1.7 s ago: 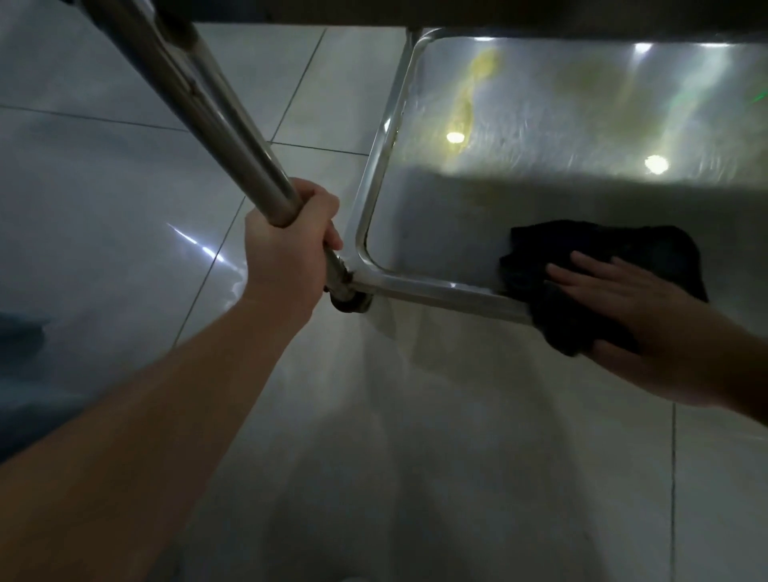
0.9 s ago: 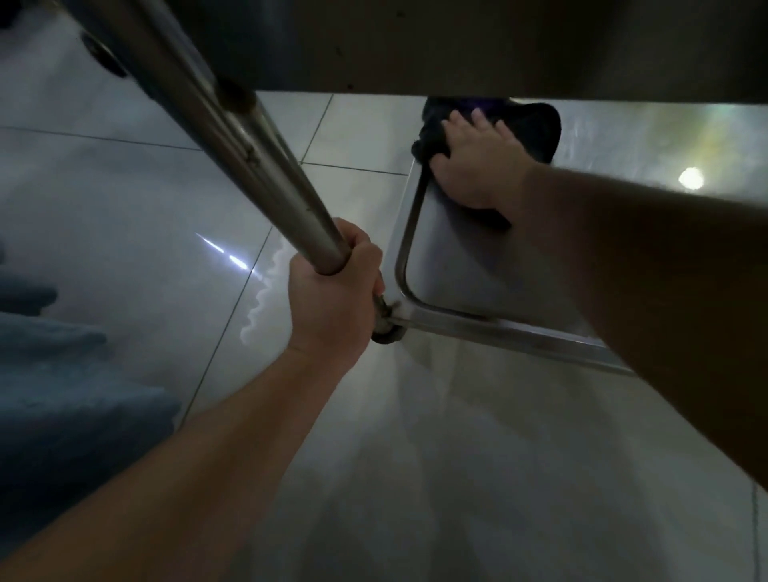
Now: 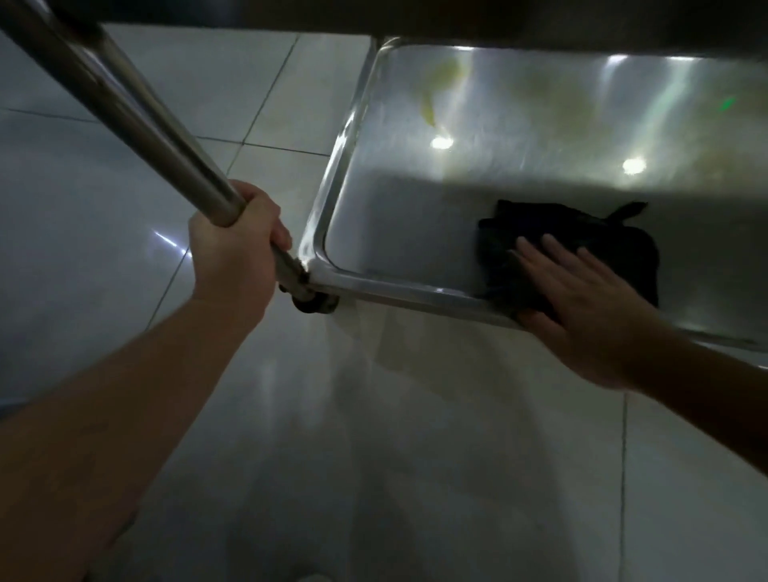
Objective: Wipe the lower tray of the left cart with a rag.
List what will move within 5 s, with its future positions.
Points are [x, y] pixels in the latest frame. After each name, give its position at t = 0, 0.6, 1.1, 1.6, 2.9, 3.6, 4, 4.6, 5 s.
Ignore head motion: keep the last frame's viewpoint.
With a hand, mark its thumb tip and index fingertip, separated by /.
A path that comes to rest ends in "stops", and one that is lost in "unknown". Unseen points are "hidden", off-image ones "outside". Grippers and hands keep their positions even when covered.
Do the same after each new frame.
dark cleaning rag: [566, 258] [384, 244] [601, 288] outside outside outside outside outside outside
left hand: [268, 210]/[266, 211] [263, 208]/[269, 212] [341, 323]/[309, 333] [618, 395]/[658, 322] outside outside outside outside [682, 359]/[707, 285]
right hand: [526, 304]/[519, 248] [339, 296]/[331, 241] [566, 347]/[538, 285] [756, 384]/[726, 314] outside outside outside outside outside

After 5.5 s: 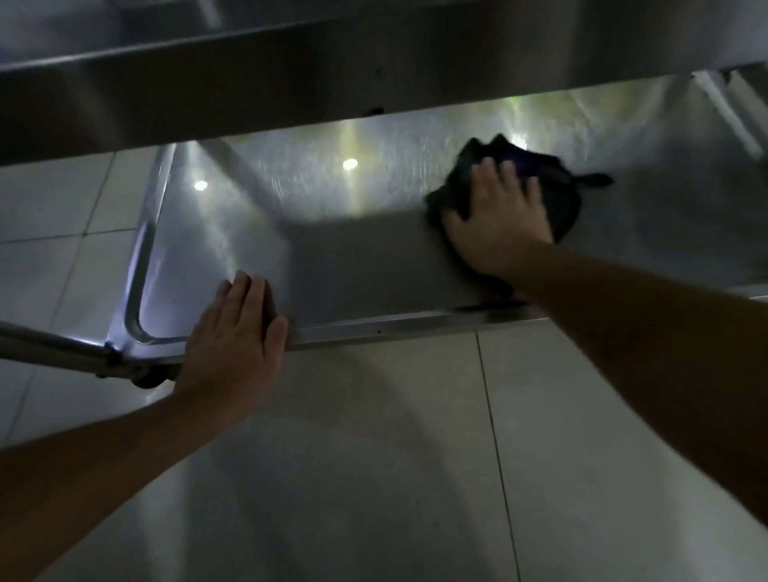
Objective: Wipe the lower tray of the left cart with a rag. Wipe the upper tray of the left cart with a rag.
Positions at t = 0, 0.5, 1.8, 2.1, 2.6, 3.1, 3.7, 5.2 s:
dark cleaning rag: [506, 198] [587, 207] [316, 205] [275, 233] [407, 272] [698, 255] [727, 282] hidden
left hand: [278, 317]/[254, 283] [280, 320]/[255, 281] [279, 320]/[256, 279] [274, 324]/[255, 298] [280, 311]/[258, 291] [399, 318]/[372, 276] [405, 337]/[375, 278] unknown
right hand: [449, 207]/[480, 167] [533, 217]/[558, 174] [263, 220]/[282, 182] [236, 261]/[232, 228] [388, 352]/[366, 279] [654, 317]/[655, 240] [717, 330]/[689, 281] unknown

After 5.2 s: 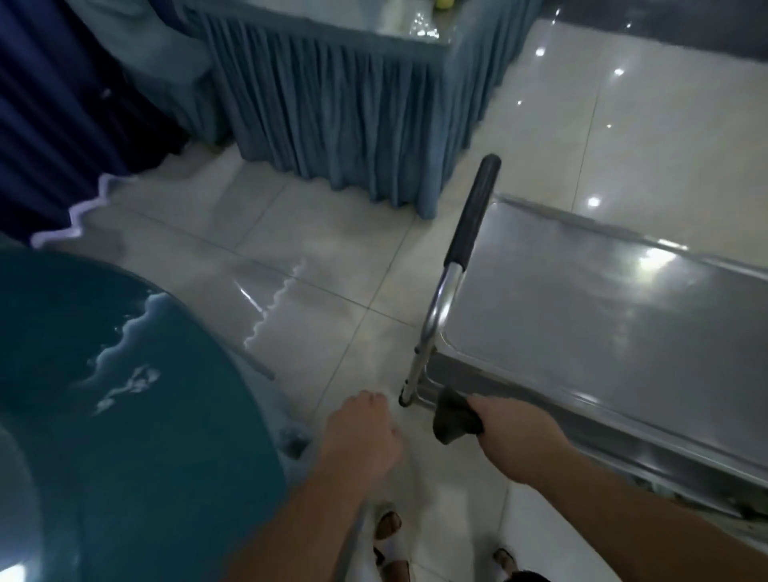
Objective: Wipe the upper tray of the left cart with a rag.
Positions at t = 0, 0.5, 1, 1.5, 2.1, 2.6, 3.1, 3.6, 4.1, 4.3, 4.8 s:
dark cleaning rag: [462, 418] [402, 241] [417, 154] [417, 113] [461, 73] [534, 48] [588, 69] [710, 115] [765, 164] [766, 162] [724, 208]
left hand: [391, 423]/[382, 408] [347, 278]/[339, 264] [364, 165]/[360, 163] [357, 100]/[362, 104] [416, 37]/[416, 43] [497, 14]/[497, 17] [590, 25]/[596, 33] [721, 54]/[730, 64] outside outside outside
right hand: [482, 424]/[468, 417] [401, 240]/[403, 240] [423, 157]/[420, 159] [419, 114]/[418, 116] [465, 72]/[464, 74] [543, 49]/[536, 51] [592, 68]/[588, 73] [712, 114]/[706, 120] [750, 160]/[757, 164] [761, 158]/[765, 164] [716, 202]/[720, 208]

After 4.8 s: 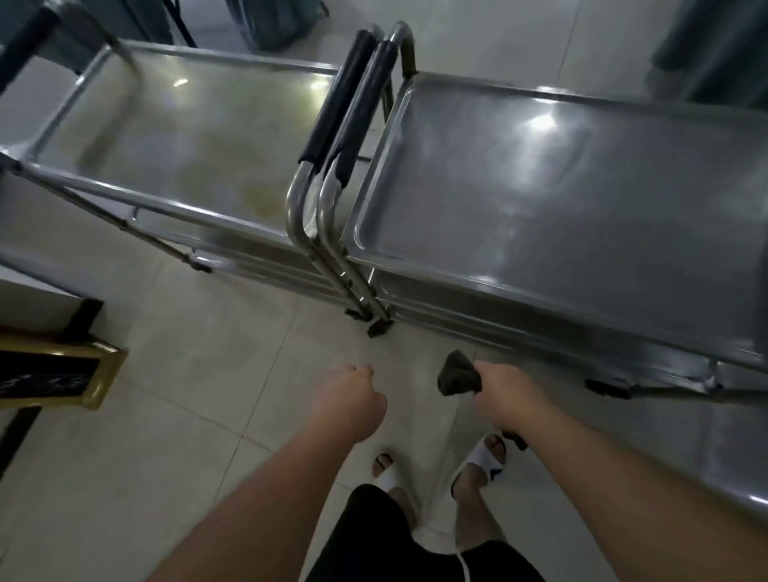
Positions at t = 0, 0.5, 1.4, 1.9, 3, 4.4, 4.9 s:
dark cleaning rag: [466, 380] [456, 365] [447, 319] [441, 302] [458, 287] [413, 312] [410, 299]
left hand: [377, 390]/[367, 373] [389, 355]/[387, 343] [419, 324]/[417, 315] [411, 327]/[410, 319] [387, 303]/[385, 308] stops
right hand: [482, 387]/[469, 382] [462, 370]/[461, 368] [455, 321]/[452, 312] [443, 297]/[445, 294] [434, 288]/[446, 274] [404, 325]/[399, 312] [393, 310]/[393, 293]

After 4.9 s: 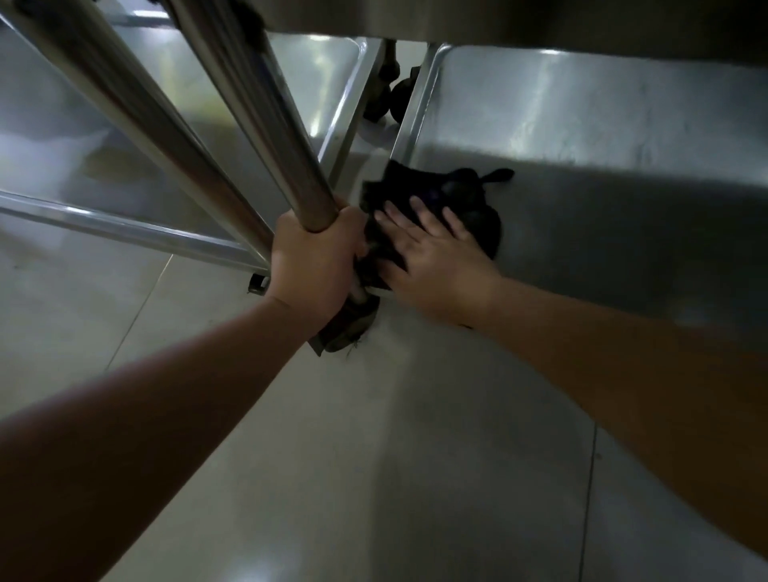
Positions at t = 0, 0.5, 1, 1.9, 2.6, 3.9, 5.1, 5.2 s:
dark cleaning rag: [432, 218] [487, 259] [626, 287] outside outside outside outside outside
left hand: [357, 219]/[355, 234] [360, 221]/[356, 235] [467, 362]/[459, 335] outside outside outside outside outside
right hand: [380, 255]/[379, 211] [457, 320]/[435, 265] [598, 356]/[563, 294] outside outside outside outside outside

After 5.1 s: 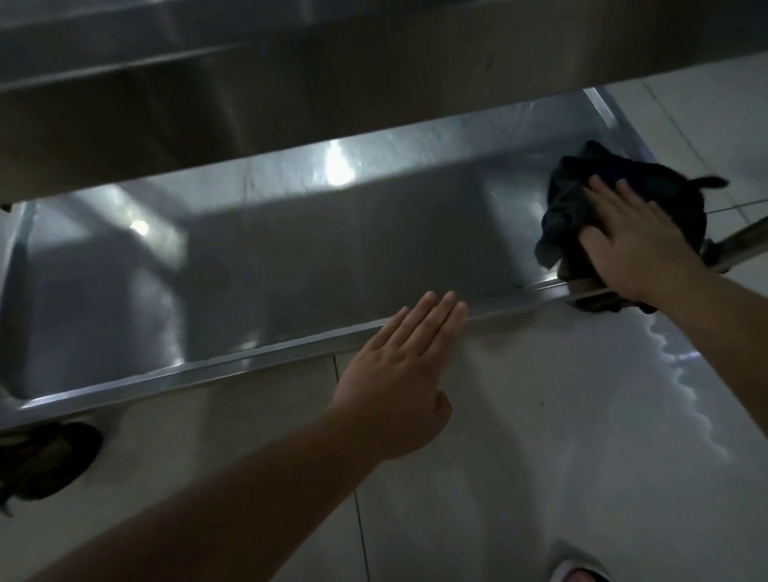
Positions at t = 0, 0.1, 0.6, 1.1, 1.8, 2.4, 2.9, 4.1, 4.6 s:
dark cleaning rag: [624, 216] [610, 212] [429, 239] [298, 211] [362, 172] [311, 247] [172, 299] [374, 303] [346, 530]
left hand: [443, 391]/[458, 301] [414, 379]/[411, 295] [184, 317]/[157, 270] [107, 343]/[63, 308] [103, 340]/[59, 308] [88, 339]/[55, 311] [75, 338]/[56, 312] [232, 340]/[202, 283] outside/[133, 492]
right hand: [581, 228]/[576, 190] [559, 219]/[564, 181] [410, 275]/[389, 229] [250, 246]/[255, 200] [308, 184]/[329, 150] [297, 294]/[273, 249] [129, 370]/[122, 307] [378, 350]/[331, 310] [354, 532]/[354, 532]

